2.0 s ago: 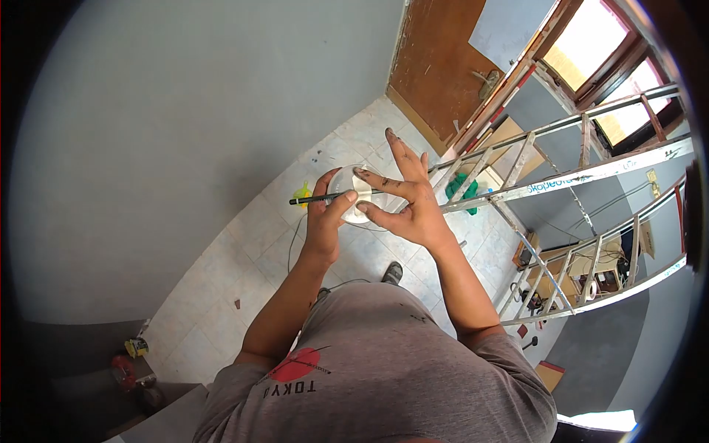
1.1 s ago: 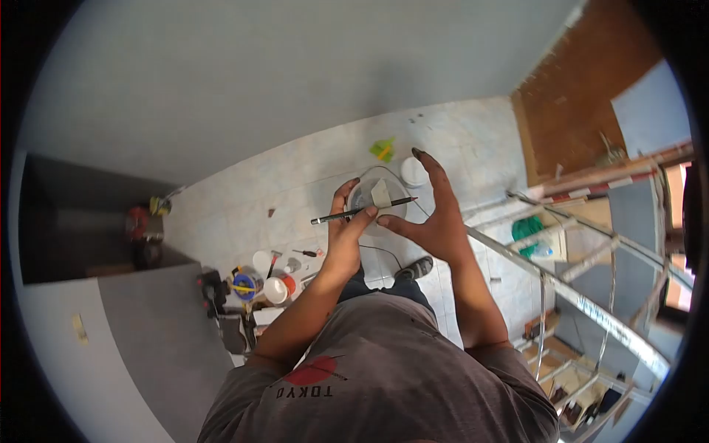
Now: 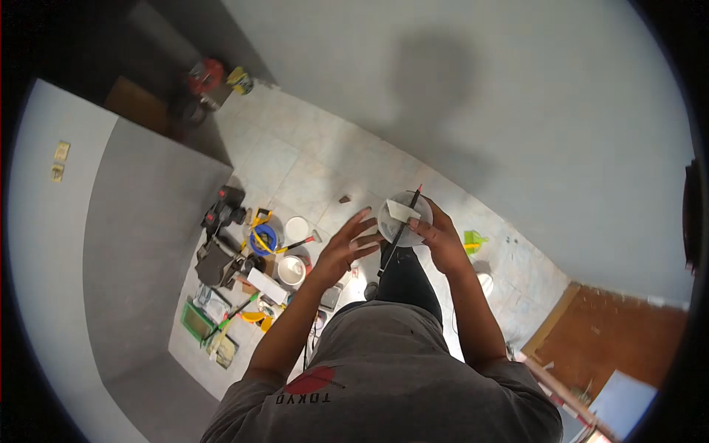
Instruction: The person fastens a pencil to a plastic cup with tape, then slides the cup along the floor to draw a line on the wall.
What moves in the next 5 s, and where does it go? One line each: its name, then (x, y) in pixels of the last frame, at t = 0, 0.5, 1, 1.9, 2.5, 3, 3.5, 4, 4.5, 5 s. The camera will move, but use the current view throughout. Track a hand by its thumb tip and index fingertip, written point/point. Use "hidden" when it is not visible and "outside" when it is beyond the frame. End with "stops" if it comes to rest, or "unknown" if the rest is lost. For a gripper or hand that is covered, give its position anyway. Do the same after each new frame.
clear plastic cup with taped pencil: (404, 218) (318, 126) (266, 102) (272, 97) (276, 91) (276, 91) (276, 89) (277, 89) (281, 91) (284, 92)
left hand: (365, 246)/(368, 209) (309, 121)/(309, 119) (261, 100)/(264, 102) (271, 93)/(273, 96) (280, 93)/(272, 87) (280, 92)/(272, 86) (279, 93)/(272, 86) (280, 92)/(273, 86) (284, 94)/(277, 87) (287, 97)/(281, 89)
right hand: (411, 222)/(409, 194) (319, 120)/(322, 110) (266, 95)/(276, 94) (274, 94)/(276, 94) (282, 98)/(284, 96) (295, 114)/(297, 114) (300, 118)/(302, 119) (302, 119)/(304, 120) (305, 119)/(307, 119) (340, 144)/(356, 146)

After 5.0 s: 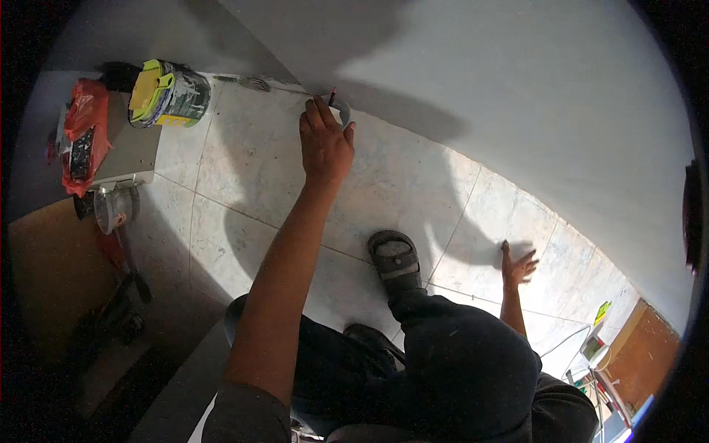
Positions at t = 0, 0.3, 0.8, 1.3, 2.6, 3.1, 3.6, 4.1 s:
clear plastic cup with taped pencil: (335, 112) (350, 116) (369, 123) (392, 132) (454, 160) (452, 157) (451, 157) (445, 156)
left hand: (350, 125)/(318, 99) (365, 130)/(331, 104) (382, 140)/(354, 110) (405, 148)/(376, 117) (462, 176)/(444, 142) (461, 176)/(443, 141) (459, 174)/(440, 143) (446, 170)/(439, 141)
right hand: (504, 242)/(535, 247) (507, 253)/(532, 262) (505, 255)/(532, 262) (503, 255)/(531, 263) (501, 256)/(532, 263) (534, 305)/(554, 280) (536, 252)/(548, 235) unknown

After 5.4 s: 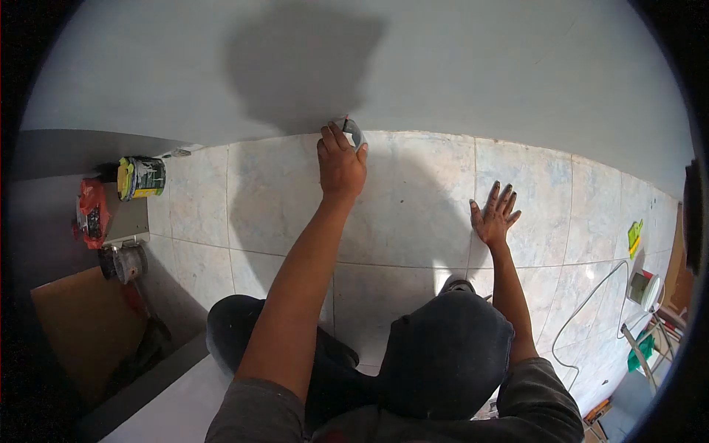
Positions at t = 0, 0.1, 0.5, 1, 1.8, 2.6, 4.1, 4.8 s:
clear plastic cup with taped pencil: (349, 134) (355, 133) (368, 134) (402, 135) (452, 136) (491, 141) (436, 147) (432, 141)
left hand: (365, 146)/(331, 125) (370, 146)/(336, 125) (385, 147)/(352, 125) (416, 150)/(386, 122) (464, 153)/(439, 121) (502, 157)/(480, 125) (396, 240)/(363, 203) (395, 243)/(362, 202)

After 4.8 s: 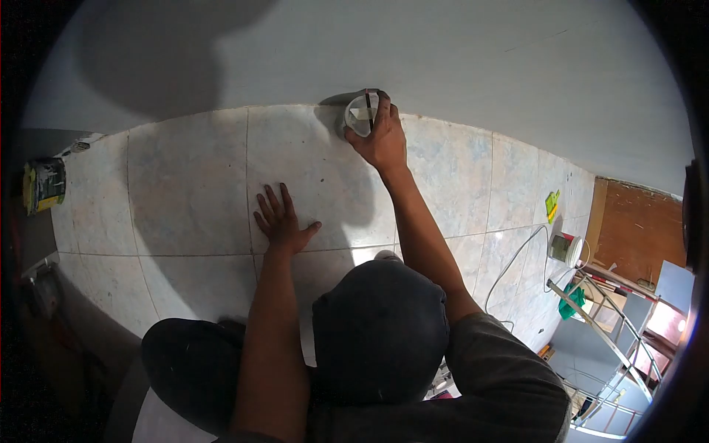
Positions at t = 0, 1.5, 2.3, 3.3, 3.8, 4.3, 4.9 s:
clear plastic cup with taped pencil: (362, 115) (365, 115) (391, 117) (420, 121) (424, 122) (435, 123) (451, 128)
right hand: (350, 130)/(377, 95) (351, 130)/(371, 98) (380, 133)/(399, 103) (406, 132)/(426, 106) (412, 134)/(432, 107) (421, 135)/(443, 110) (436, 138)/(459, 113)

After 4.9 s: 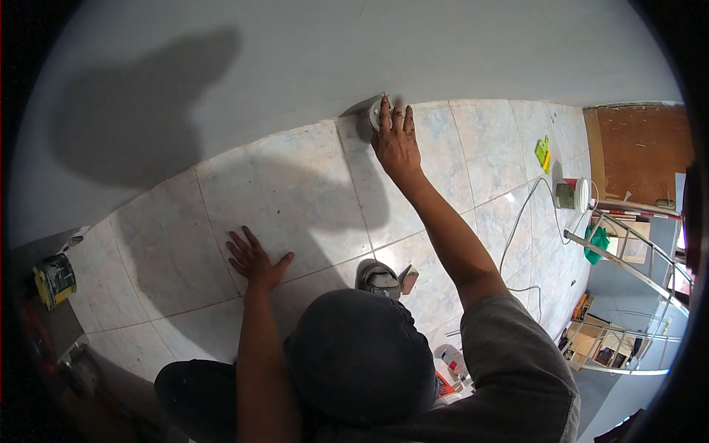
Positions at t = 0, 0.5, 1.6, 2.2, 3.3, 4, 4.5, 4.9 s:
clear plastic cup with taped pencil: (384, 117) (404, 113) (446, 107) (457, 105) (491, 103) (505, 102) (510, 100) (510, 100)
right hand: (373, 132)/(387, 98) (394, 129)/(410, 96) (434, 118)/(452, 92) (447, 115)/(464, 92) (481, 107)/(497, 91) (499, 105)/(512, 92) (506, 105)/(515, 94) (505, 104)/(517, 93)

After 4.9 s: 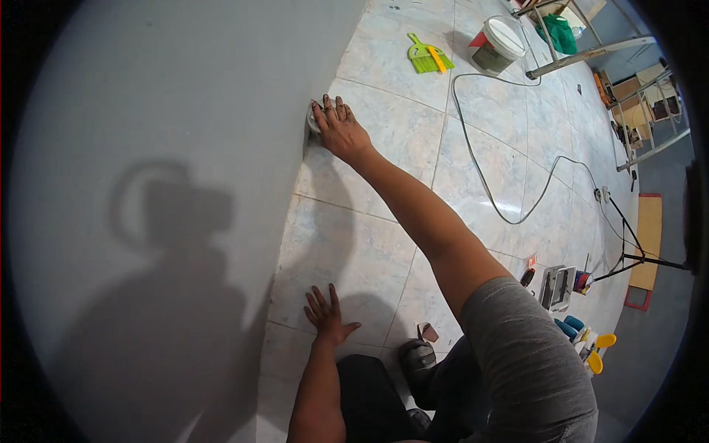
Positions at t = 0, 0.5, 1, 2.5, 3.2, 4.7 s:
clear plastic cup with taped pencil: (321, 117) (321, 116) (322, 112) (324, 109) (321, 116) (337, 78)
right hand: (323, 130)/(316, 101) (323, 127)/(316, 99) (321, 128)/(317, 96) (328, 118)/(320, 91) (323, 125)/(317, 97) (340, 87)/(334, 63)

